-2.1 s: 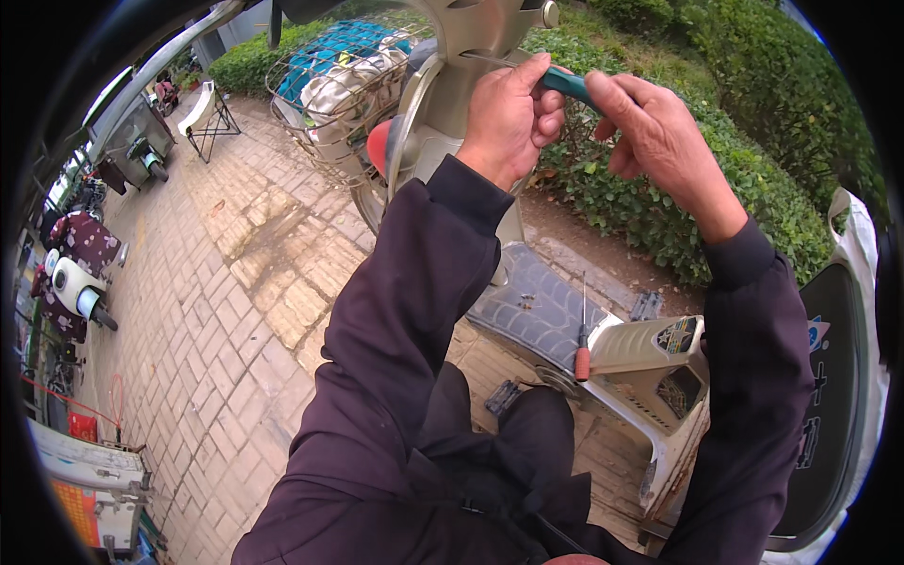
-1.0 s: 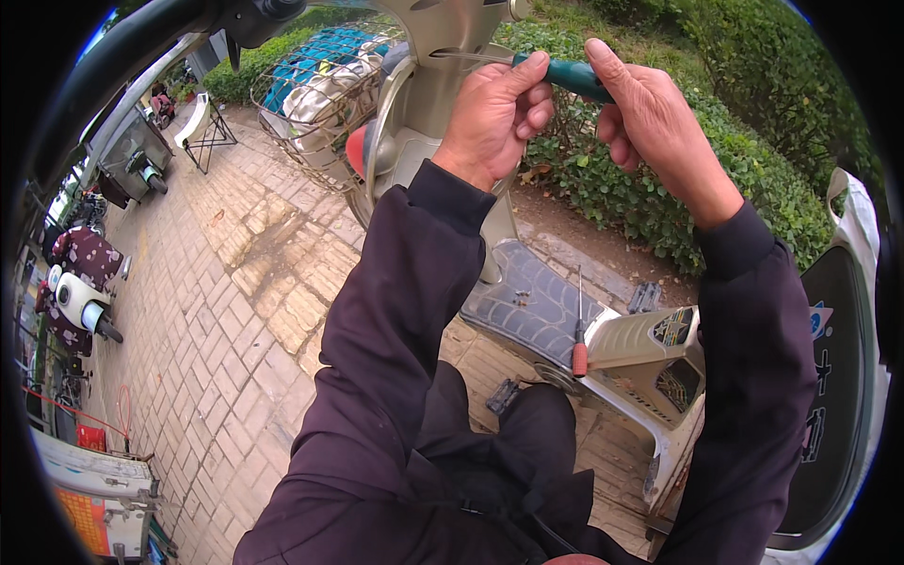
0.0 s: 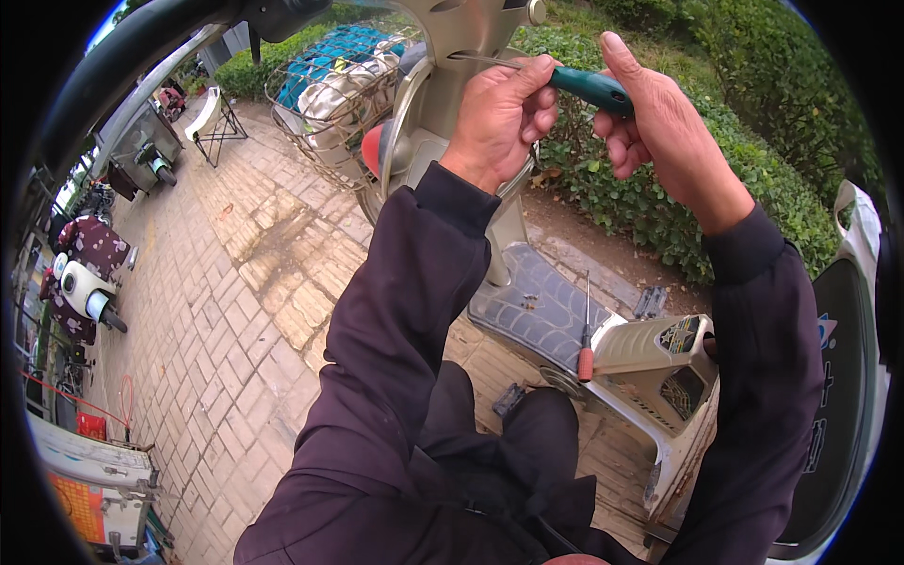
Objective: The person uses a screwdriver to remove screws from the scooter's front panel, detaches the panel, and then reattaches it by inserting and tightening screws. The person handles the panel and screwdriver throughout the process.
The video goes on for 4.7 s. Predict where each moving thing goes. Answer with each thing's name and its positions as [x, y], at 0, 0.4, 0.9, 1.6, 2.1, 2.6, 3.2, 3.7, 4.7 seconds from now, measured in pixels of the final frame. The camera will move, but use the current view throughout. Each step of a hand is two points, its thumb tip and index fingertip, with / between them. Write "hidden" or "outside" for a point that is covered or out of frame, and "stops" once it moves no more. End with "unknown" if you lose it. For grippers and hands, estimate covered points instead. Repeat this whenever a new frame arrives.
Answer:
teal-handled screwdriver: [559, 78] [554, 68] [550, 84] [554, 73] [543, 75] [543, 82] [547, 88] [546, 79] [534, 69]
left hand: [541, 53]/[552, 80] [531, 48]/[547, 74] [538, 55]/[550, 86] [537, 51]/[552, 77] [450, 84]/[446, 74] [437, 82]/[448, 40] stops
right hand: [599, 62]/[601, 97] [568, 79]/[594, 69] [558, 107]/[580, 88] [586, 66]/[596, 101] [575, 98]/[589, 74] [552, 97]/[580, 86] [569, 85]/[564, 99] [560, 66]/[553, 75] [557, 78]/[551, 49]

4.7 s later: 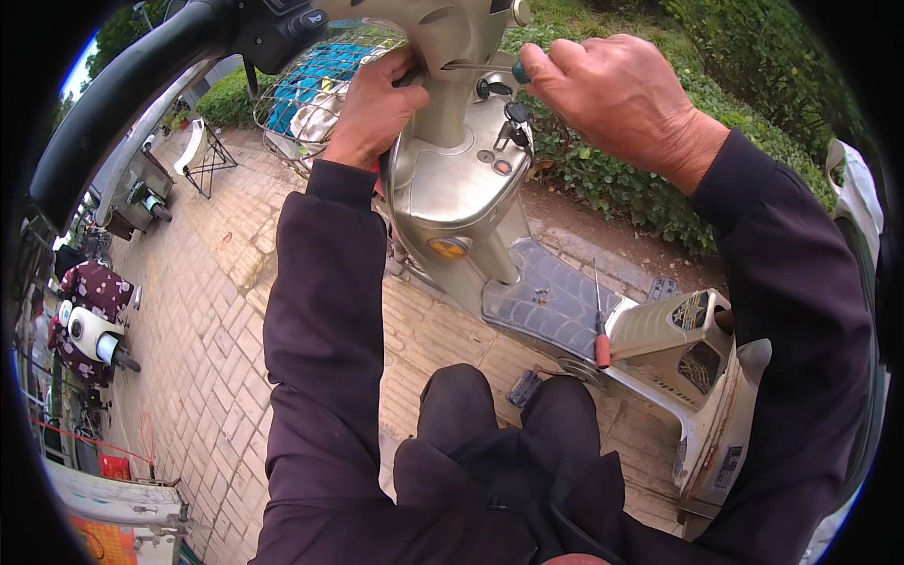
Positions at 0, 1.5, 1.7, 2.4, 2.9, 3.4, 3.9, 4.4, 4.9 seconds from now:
teal-handled screwdriver: [521, 71] [625, 191] [633, 177] [631, 138] [568, 97] [545, 86] [525, 81] stops
left hand: [424, 94]/[434, 53] [413, 86]/[412, 55] [410, 79]/[408, 53] [412, 77]/[409, 56] [423, 79]/[421, 61] [419, 78]/[417, 57] [422, 76]/[419, 58] stops
right hand: [545, 77]/[535, 49] [662, 204]/[654, 176] [665, 202]/[656, 173] [651, 157]/[642, 121] [584, 102]/[589, 85] [578, 107]/[587, 100] [568, 105]/[573, 91] [567, 96]/[574, 86] [581, 94]/[581, 82]

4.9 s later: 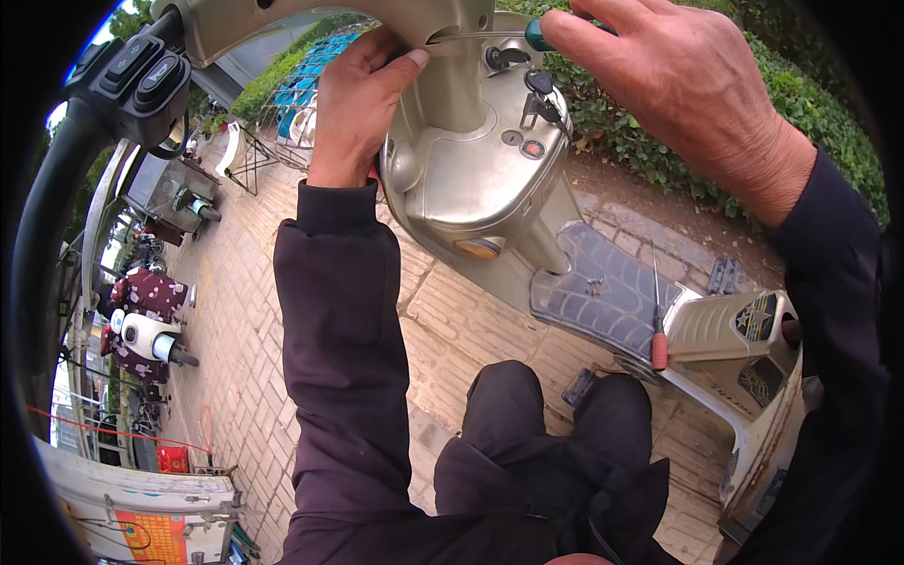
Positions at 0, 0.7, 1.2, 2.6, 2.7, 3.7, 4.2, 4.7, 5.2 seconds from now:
right hand: [608, 49]/[605, 33] [586, 37]/[567, 15] [600, 60]/[580, 22] [574, 23]/outside [581, 24]/outside [567, 27]/[570, 53] [568, 42]/[571, 42] [569, 54]/[562, 23] [570, 56]/[549, 19]

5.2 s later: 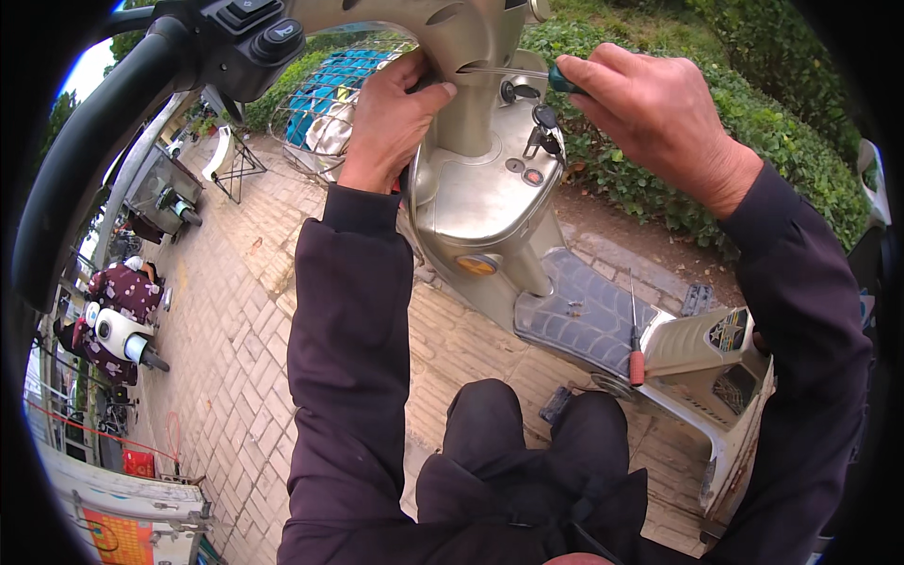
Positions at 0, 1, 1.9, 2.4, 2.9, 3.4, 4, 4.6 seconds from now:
teal-handled screwdriver: [557, 78] [557, 80] [549, 84] [550, 75] [557, 83] [552, 84] [600, 77] [607, 90]
left hand: [453, 87]/[450, 54] [453, 88]/[449, 53] [508, 59]/[539, 78] [516, 56]/[542, 81] [544, 56]/[560, 93] [535, 56]/[567, 85] [550, 103]/[576, 113] [490, 147]/[483, 134]
right hand: [581, 99]/[568, 65] [577, 73]/[587, 102] [565, 99]/[568, 68] [586, 98]/[595, 71] [584, 98]/[612, 81] [591, 105]/[611, 90] [647, 78]/[650, 100] [651, 105]/[657, 99]

